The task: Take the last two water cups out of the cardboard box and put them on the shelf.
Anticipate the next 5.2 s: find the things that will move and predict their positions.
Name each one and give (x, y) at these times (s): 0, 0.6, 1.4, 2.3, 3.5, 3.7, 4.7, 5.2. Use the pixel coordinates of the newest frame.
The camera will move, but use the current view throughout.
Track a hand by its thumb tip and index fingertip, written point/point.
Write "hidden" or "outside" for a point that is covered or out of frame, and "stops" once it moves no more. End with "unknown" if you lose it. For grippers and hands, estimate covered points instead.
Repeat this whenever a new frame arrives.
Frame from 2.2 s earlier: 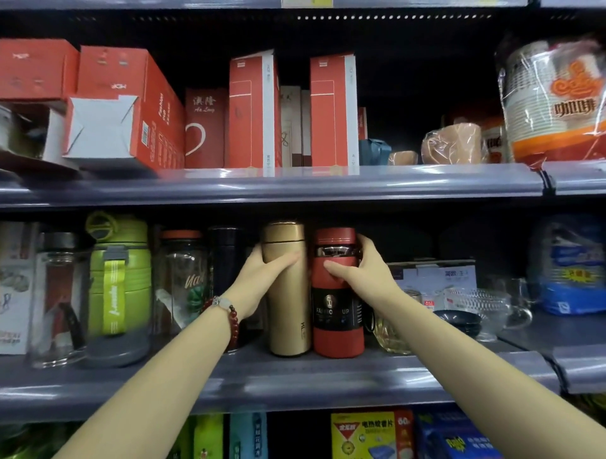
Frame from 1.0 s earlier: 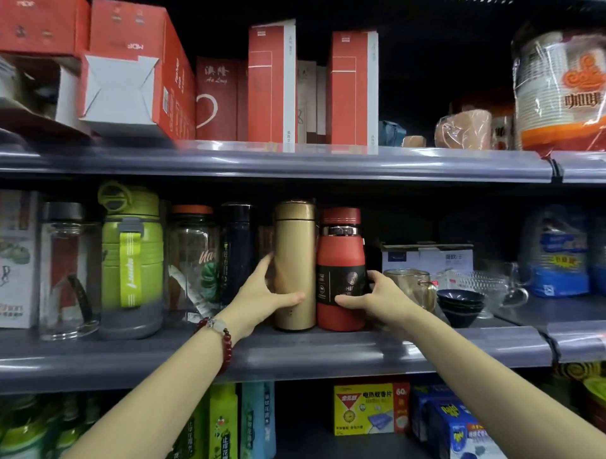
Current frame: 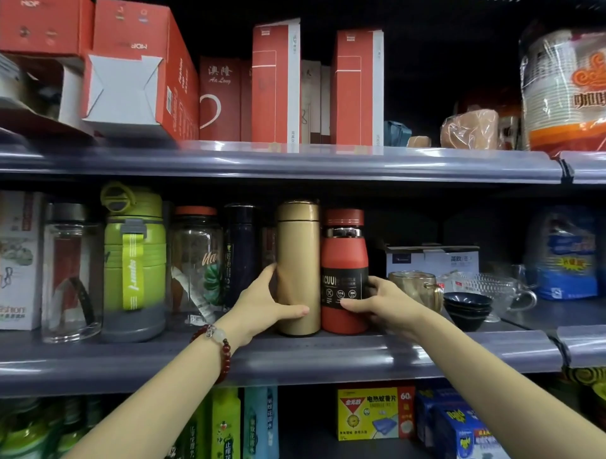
clear glass bottle with silver lid: (71, 273) (71, 273) (71, 273) (71, 273) (71, 273) (71, 273) (67, 272) (48, 273)
lime green sports bottle: (134, 264) (134, 264) (134, 264) (134, 264) (134, 264) (134, 264) (133, 264) (106, 264)
left hand: (314, 312)/(278, 261) (311, 308)/(275, 259) (309, 331)/(282, 273) (202, 302)/(172, 267) (196, 301)/(178, 269) (183, 294)/(175, 275) (66, 305)/(65, 262) (47, 305)/(45, 259)
right hand: (337, 307)/(345, 287) (338, 311)/(346, 287) (329, 304)/(346, 284) (237, 283)/(257, 248) (229, 296)/(262, 273) (213, 295)/(256, 256) (99, 296)/(149, 279) (59, 300)/(118, 278)

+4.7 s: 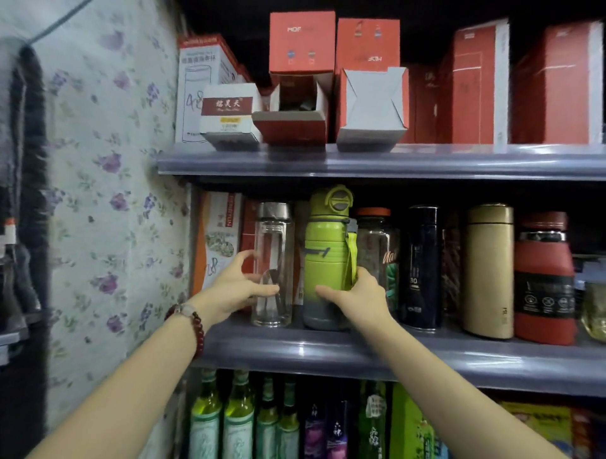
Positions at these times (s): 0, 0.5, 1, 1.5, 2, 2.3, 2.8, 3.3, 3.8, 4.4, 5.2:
clear glass bottle with silver lid: (273, 264) (258, 265) (248, 263) (249, 263) stops
lime green sports bottle: (329, 259) (307, 258) (295, 258) (293, 258) (299, 256) stops
left hand: (281, 293)/(266, 255) (268, 292)/(250, 252) (265, 291)/(236, 248) (263, 295)/(234, 252) (395, 278)/(363, 247) (403, 286)/(344, 253) (390, 296)/(351, 249) (387, 308)/(359, 257) (390, 308)/(366, 275) (380, 312)/(356, 295) outside
right hand: (313, 287)/(339, 274) (285, 289)/(314, 272) (282, 293)/(294, 271) (280, 295)/(294, 273) (418, 274)/(445, 248) (399, 290)/(442, 272) (416, 292)/(431, 275) (413, 304)/(427, 279) (411, 305)/(430, 281) (478, 318)/(479, 297) outside

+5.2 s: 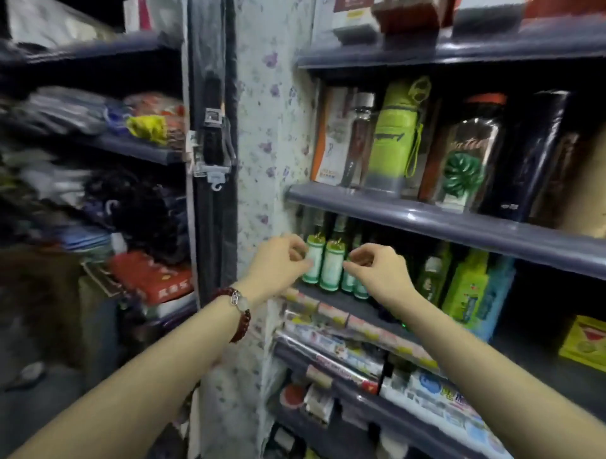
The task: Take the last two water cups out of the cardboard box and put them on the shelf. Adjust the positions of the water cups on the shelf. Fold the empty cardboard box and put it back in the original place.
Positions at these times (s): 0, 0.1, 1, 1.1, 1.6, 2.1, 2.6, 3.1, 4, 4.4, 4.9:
left hand: (315, 259)/(309, 250) (276, 272)/(271, 266) outside outside outside outside outside outside outside outside outside
right hand: (343, 260)/(348, 257) (303, 273)/(308, 269) outside outside outside outside outside outside outside outside outside

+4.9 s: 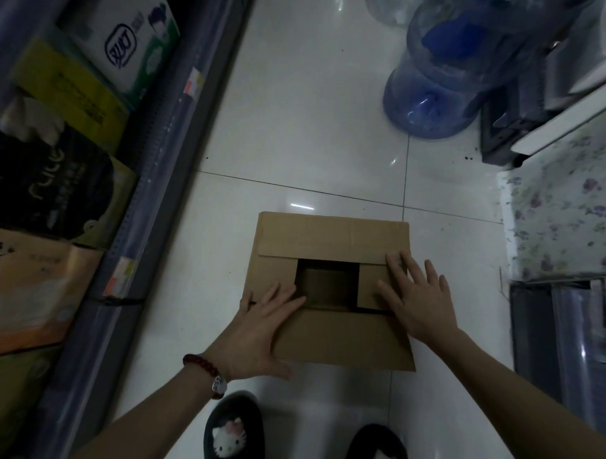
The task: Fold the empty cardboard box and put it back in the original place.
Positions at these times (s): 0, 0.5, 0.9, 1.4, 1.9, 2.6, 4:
brown cardboard box: (328, 289) (334, 258) (339, 253) (341, 235) hidden hidden outside
left hand: (297, 370)/(304, 291) (301, 288)/(286, 230) (305, 254)/(285, 217) (293, 251)/(280, 205) outside unknown
right hand: (383, 283)/(392, 250) (403, 259)/(395, 251) (381, 278)/(393, 251) (396, 260)/(407, 231) outside unknown

